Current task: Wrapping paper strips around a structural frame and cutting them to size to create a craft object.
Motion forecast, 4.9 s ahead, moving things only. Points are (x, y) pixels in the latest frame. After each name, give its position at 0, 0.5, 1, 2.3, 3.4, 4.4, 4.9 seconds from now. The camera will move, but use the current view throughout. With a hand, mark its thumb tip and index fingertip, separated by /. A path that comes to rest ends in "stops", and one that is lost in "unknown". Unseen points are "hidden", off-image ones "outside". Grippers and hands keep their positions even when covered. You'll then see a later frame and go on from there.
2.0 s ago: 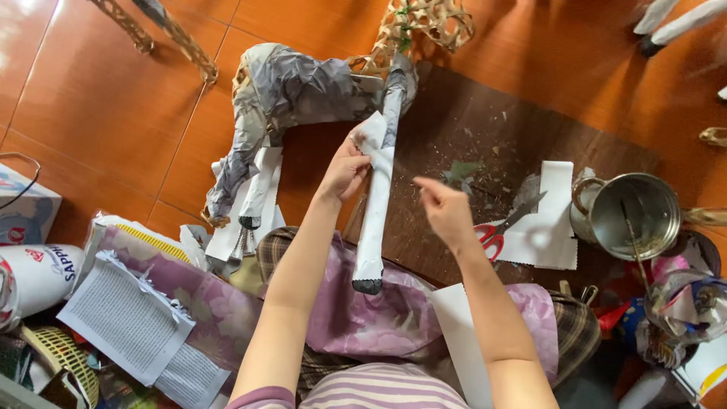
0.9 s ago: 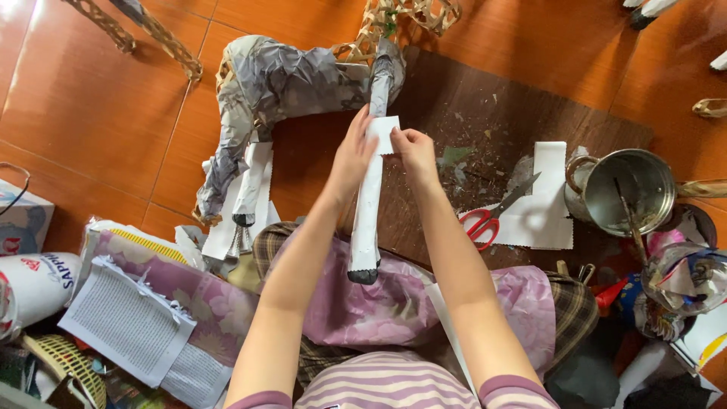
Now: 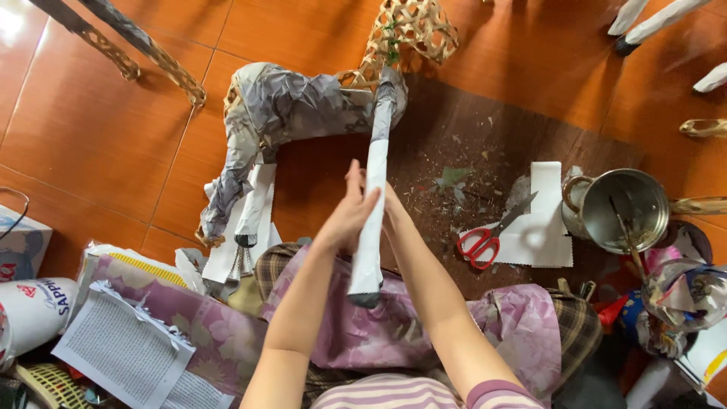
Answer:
paper-covered bamboo horse frame: (320, 108) (326, 115) (393, 125) (421, 157) (458, 181) (471, 149) (387, 182)
white paper strip: (377, 165) (401, 142) hidden hidden hidden hidden hidden
black paper sheet: hidden hidden hidden (616, 380) (616, 380) (602, 376) (620, 391)
left hand: (374, 188)/(353, 164) (226, 190)/(235, 187) (387, 200)/(385, 188) (378, 193)/(384, 188) (393, 219)/(396, 217) (374, 192)/(374, 194) (306, 217)/(312, 208)
right hand: (369, 169)/(359, 170) (402, 250)/(405, 220) (584, 244)/(582, 228) (418, 245)/(417, 239) (396, 224)/(401, 214) (605, 384)/(625, 393) (646, 404)/outside

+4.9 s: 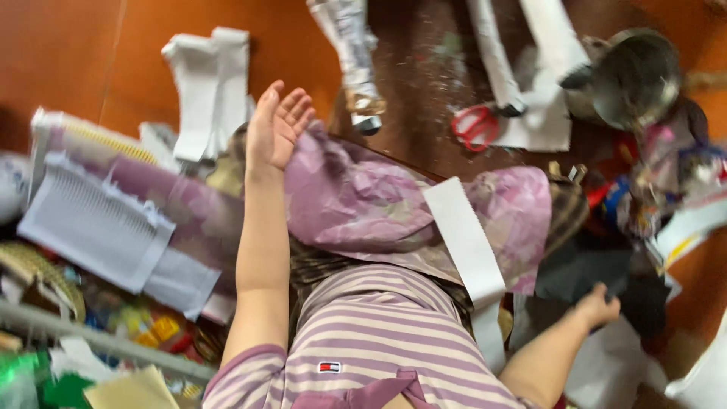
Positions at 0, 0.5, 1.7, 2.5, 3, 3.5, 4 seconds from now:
black paper sheet: (585, 273) (597, 268) (428, 118) stops
stack of printed pages: (97, 225) (73, 231) (243, 117) (340, 212) (367, 211) (320, 167) (40, 175)
printed paper sheet: hidden hidden hidden hidden hidden (373, 255) (384, 185)
left hand: (272, 94)/(279, 84) (152, 198)/(100, 215) (201, 157)/(237, 94) (340, 146)/(337, 149) (354, 183)/(359, 127) (302, 173)/(279, 193) outside
right hand: (606, 282)/(611, 288) (637, 280)/(636, 282) (351, 126)/(358, 120) (401, 137)/(413, 113) (397, 132)/(389, 124) (364, 240)/(368, 204) (436, 209)/(433, 178)

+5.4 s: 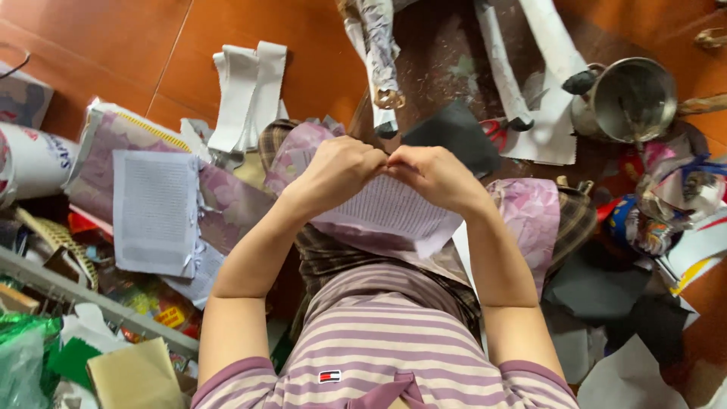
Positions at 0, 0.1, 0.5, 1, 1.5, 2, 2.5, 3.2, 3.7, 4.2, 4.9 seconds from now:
black paper sheet: (454, 136) (454, 136) (454, 136) (454, 136) (454, 136) (454, 136) (469, 128) (488, 116) (461, 117) (453, 105) (454, 111)
printed paper sheet: (386, 210) (389, 224) (342, 201) (337, 181) (391, 193) (474, 146) (445, 150) (439, 137) (420, 133) (414, 135) (413, 132)
torn printed half sheet: hidden hidden hidden hidden (282, 180) (201, 215) (177, 188) stops
left hand: (388, 164)/(369, 169) (379, 171)/(365, 174) (318, 163)/(312, 162) (326, 166)/(322, 143) (334, 166)/(317, 139) (247, 180)/(247, 161) (343, 246)/(344, 245) (414, 120)/(410, 118) (403, 120)/(397, 115) (390, 115)/(390, 116) (389, 112)/(397, 117)
right hand: (390, 174)/(391, 169) (383, 173)/(386, 179) (387, 159)/(389, 159) (383, 160)/(384, 163) (421, 170)/(429, 173) (492, 122)/(503, 123) (464, 140)/(474, 113) (469, 130)/(471, 117) (447, 139)/(460, 116) (449, 135)/(452, 116) (449, 133)/(454, 121)

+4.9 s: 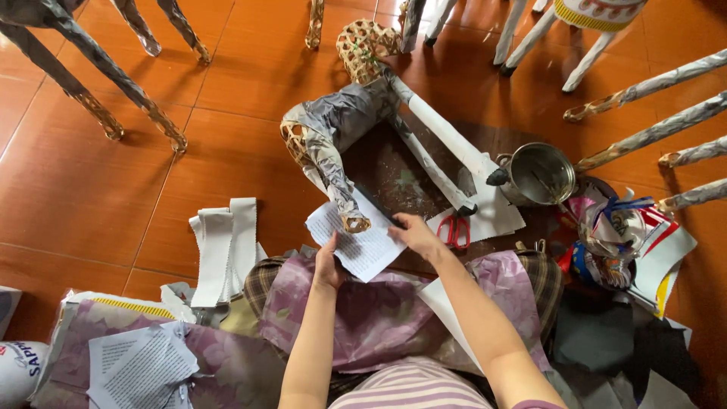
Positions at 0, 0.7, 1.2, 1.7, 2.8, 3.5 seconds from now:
paper-covered bamboo horse frame: (350, 114) (350, 114) (337, 121) (335, 129) (334, 137) (332, 138)
black paper sheet: (384, 214) (361, 268) (339, 226) (346, 220) (361, 231) (369, 226)
printed paper sheet: (358, 239) (347, 238) (316, 220) (318, 221) (345, 203) (348, 214)
left hand: (332, 229)/(341, 230) (321, 229)/(339, 226) (348, 238)/(337, 229) (347, 219)/(339, 223) (358, 211)/(344, 200) (362, 211)/(346, 204)
right hand: (386, 231)/(387, 220) (372, 255)/(368, 250) (359, 219)/(361, 213) (349, 210)/(355, 211) (349, 207)/(358, 220) (365, 220)/(360, 219)

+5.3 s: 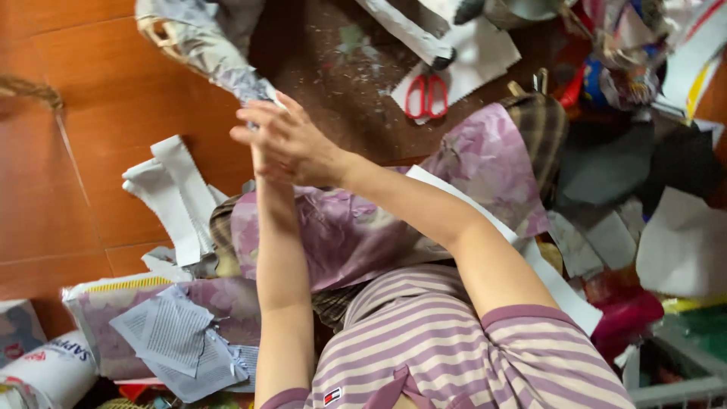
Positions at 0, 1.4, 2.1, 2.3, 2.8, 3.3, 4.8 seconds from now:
paper-covered bamboo horse frame: (210, 28) outside outside outside outside outside (234, 27)
black paper sheet: hidden (281, 168) (297, 163) (288, 154) (297, 153) (286, 174) (298, 165)
long white serrated paper strip: hidden (548, 57) (519, 32) (516, 24) (389, 112) (393, 131) (380, 94)
left hand: (249, 153)/(257, 118) (280, 146)/(275, 145) (290, 138)/(282, 133) (283, 132)/(281, 128) (263, 109)/(261, 112) (220, 140)/(249, 127) (269, 157)/(258, 141)
right hand: (274, 149)/(262, 125) outside outside outside (285, 142)/(258, 132) (287, 157)/(258, 150) (311, 130)/(309, 119)

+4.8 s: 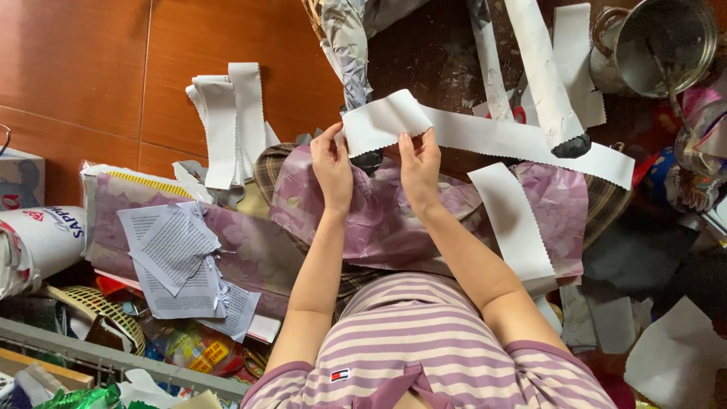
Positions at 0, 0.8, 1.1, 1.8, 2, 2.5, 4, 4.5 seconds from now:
paper-covered bamboo horse frame: (381, 14) (380, 14) (378, 10) (387, 2) outside outside outside outside
long white serrated paper strip: (477, 134) (477, 138) (472, 136) (455, 132) (407, 128) (406, 50) (352, 112) (270, 81)
left hand: (344, 141)/(342, 123) (380, 132)/(367, 130) (382, 130)/(368, 130) (366, 134)/(341, 109) (324, 125)/(273, 111) (450, 99)/(477, 54) (387, 132)/(350, 95) (283, 66)/(228, 42)
right hand: (398, 137)/(401, 126) (403, 134)/(405, 148) (358, 139)/(380, 102) (354, 123)/(363, 119) (361, 109)/(364, 117) (380, 114)/(382, 141) (332, 96)/(350, 106) (336, 127)/(363, 74)

